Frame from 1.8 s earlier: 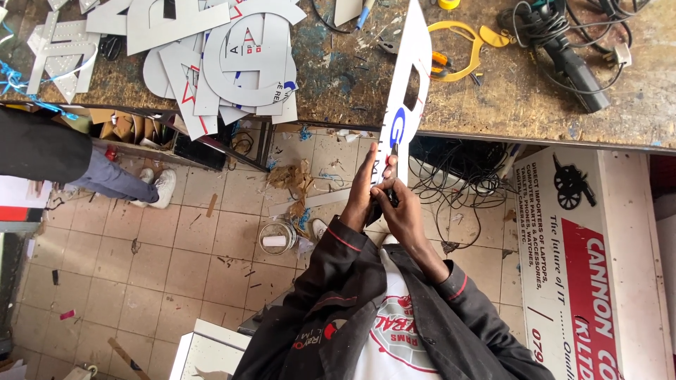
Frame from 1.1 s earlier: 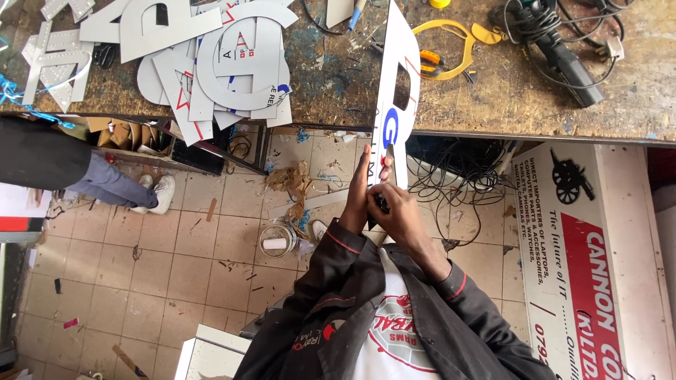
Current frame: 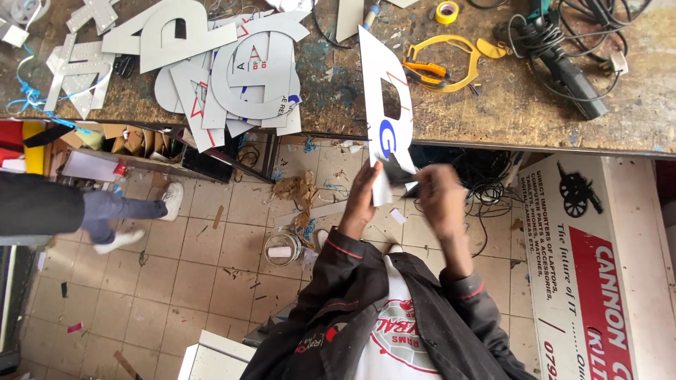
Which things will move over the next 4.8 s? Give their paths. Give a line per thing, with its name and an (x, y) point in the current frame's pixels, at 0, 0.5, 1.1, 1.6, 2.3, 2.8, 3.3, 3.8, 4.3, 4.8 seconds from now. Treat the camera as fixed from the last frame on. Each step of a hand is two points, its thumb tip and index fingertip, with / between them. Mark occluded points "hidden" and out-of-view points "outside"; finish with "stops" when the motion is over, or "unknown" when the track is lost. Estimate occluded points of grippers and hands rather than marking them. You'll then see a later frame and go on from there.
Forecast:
white letter R cutout: (389, 125) (399, 134) (392, 145) (406, 132) (428, 143) (418, 168) (415, 164) (369, 157) (389, 171) (350, 162)
crumpled black-backed protective film: (407, 177) (440, 170) (384, 165) (414, 164) (421, 168) (408, 179) (404, 177) (417, 160) (413, 195) (396, 193)
left hand: (380, 164)/(386, 155) (377, 184)/(380, 166) (376, 184)/(373, 170) (372, 176)/(369, 176) (373, 183)/(373, 184) (383, 193)/(380, 182) (365, 172)/(364, 174) (328, 166)/(330, 172) (349, 172)/(344, 180) (312, 166)/(315, 174)
right hand: (419, 179)/(419, 177) (444, 166)/(455, 160) (374, 181)/(382, 178) (419, 165)/(428, 171) (404, 171)/(426, 163) (389, 176)/(402, 180) (406, 179)/(413, 187) (424, 173)/(454, 151) (438, 163)/(451, 135) (423, 192)/(412, 174)

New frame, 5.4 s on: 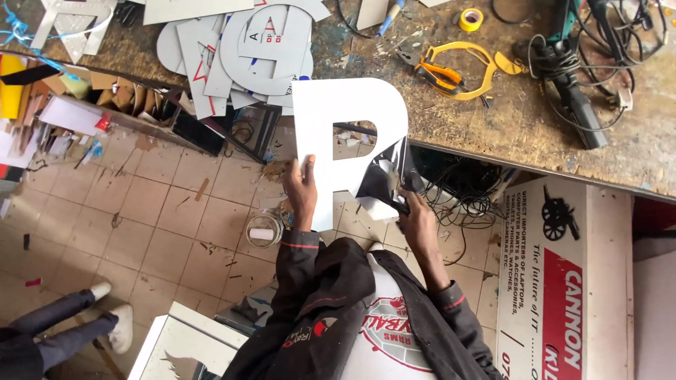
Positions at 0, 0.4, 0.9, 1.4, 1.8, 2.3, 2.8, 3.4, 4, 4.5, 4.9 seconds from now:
white letter R cutout: (349, 158) (344, 165) (359, 173) (399, 188) (408, 190) (327, 147) (176, 142) (245, 146) (200, 0) outside outside
crumpled black-backed protective film: (389, 184) (385, 190) (400, 196) (427, 222) (444, 218) (442, 235) (490, 223) (352, 177) (294, 156) (335, 164) (362, 182)
left hand: (314, 158)/(311, 171) (307, 155)/(309, 162) (318, 154)/(319, 162) (359, 159)/(352, 175) (365, 174)/(359, 175) (296, 141)/(290, 148) (159, 167)/(154, 177) (201, 162)/(212, 164) (202, 32)/(211, 38) (271, 91)/(273, 105) (279, 82)/(277, 91)
right hand: (397, 214)/(397, 192) (391, 232)/(392, 218) (399, 222)/(411, 210) (448, 194)/(440, 207) (428, 206)/(431, 224) (440, 225)/(450, 237) (467, 225)/(479, 228) (343, 185)/(344, 170) (305, 137)/(305, 129) (361, 141)/(340, 152) (352, 158)/(352, 167)

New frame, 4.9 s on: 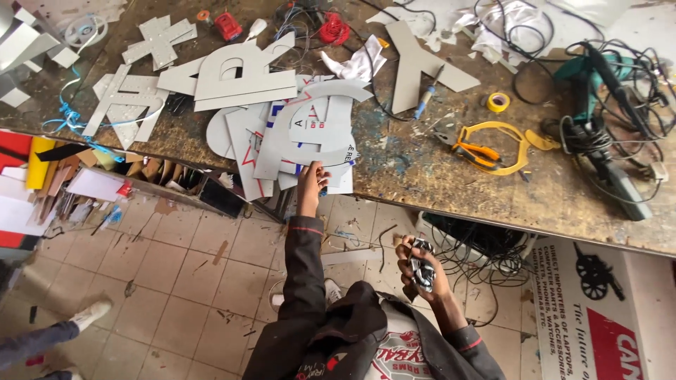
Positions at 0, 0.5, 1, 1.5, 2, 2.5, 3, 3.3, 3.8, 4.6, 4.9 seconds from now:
white letter C cutout: (315, 129) (402, 186) (515, 252) (506, 255) (502, 248) (501, 246) (492, 259) stops
crumpled black-backed protective film: (421, 265) (489, 305) (487, 314) (480, 306) (480, 301) (473, 305) stops
left hand: (323, 161)/(321, 168) (367, 204)/(368, 191) (458, 237)/(467, 228) (475, 243)/(485, 218) (481, 244)/(489, 213) (484, 252)/(490, 219) (479, 250)/(485, 220) stops
right hand: (410, 240)/(409, 248) (517, 273)/(479, 290) (460, 305)/(464, 299) (457, 297)/(458, 291) (457, 294)/(458, 287) (459, 293)/(458, 288) (454, 297)/(456, 289) (455, 297)/(457, 290) (457, 297)/(457, 294) (455, 302)/(455, 295) (459, 298)/(458, 293)

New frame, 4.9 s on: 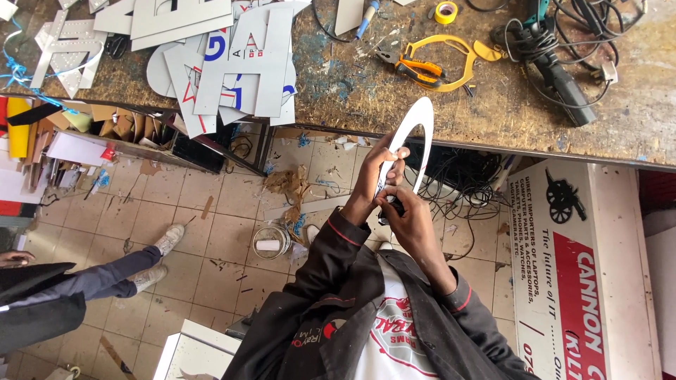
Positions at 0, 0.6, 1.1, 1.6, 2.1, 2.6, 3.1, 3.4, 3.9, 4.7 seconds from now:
left hand: (398, 157)/(409, 129) (394, 157)/(405, 127) (400, 161)/(411, 132) (398, 160)/(411, 130) (397, 159)/(410, 130) (394, 160)/(410, 134) (404, 164)/(419, 135) (399, 162)/(414, 130) (387, 153)/(396, 124) (381, 158)/(393, 129)

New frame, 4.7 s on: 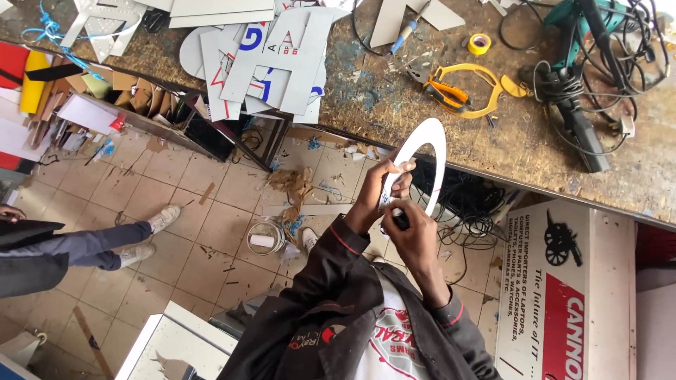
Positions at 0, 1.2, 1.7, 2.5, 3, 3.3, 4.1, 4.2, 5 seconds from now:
white letter C cutout: (414, 179) (423, 199) (425, 206) (421, 206) (423, 202) (421, 204) (426, 208) (426, 210) (417, 197)
left hand: (400, 171)/(415, 145) (409, 180)/(427, 159) (403, 178)/(414, 175) (418, 175)/(425, 176) (417, 175)/(428, 171) (415, 174)/(423, 172) (404, 172)/(414, 174) (405, 175)/(416, 176) (412, 176)/(424, 157)
right hand: (386, 212)/(388, 208) (395, 210)/(395, 210) (380, 215)/(381, 207) (386, 209)/(387, 205) (391, 204)/(393, 200) (386, 206)/(389, 202) (391, 206)/(394, 201) (385, 209)/(389, 203) (402, 205)/(406, 202)

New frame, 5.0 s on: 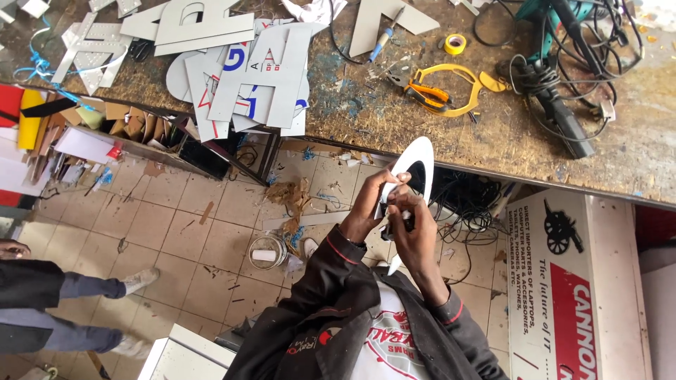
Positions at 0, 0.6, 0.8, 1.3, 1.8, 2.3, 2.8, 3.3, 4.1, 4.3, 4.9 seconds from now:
white letter C cutout: (406, 197) (400, 191) (397, 191) (378, 149) (408, 181) (417, 193) (341, 156) (299, 141) (168, 9) stops
crumpled black-backed protective film: (397, 225) (413, 206) (450, 195) (490, 208) (443, 187) (407, 200) (537, 199) (397, 207) (333, 221) (318, 217) (333, 204)
left hand: (399, 177)/(410, 157) (402, 168)/(406, 164) (399, 178)/(400, 162) (346, 193)/(348, 173) (368, 231)/(385, 199) (400, 193)/(399, 183) (292, 177)/(300, 170) (266, 184)/(268, 171) (289, 131)/(300, 150) (288, 126)/(300, 139) (298, 129)/(305, 131)
right hand: (391, 206)/(394, 203) (415, 200)/(410, 203) (460, 192)/(455, 193) (528, 199)/(520, 205) (446, 153)/(455, 153) (402, 191)/(403, 193) (573, 198)/(576, 205) (411, 182)/(399, 191) (318, 200)/(323, 195) (300, 213)/(302, 209) (329, 181)/(327, 190)

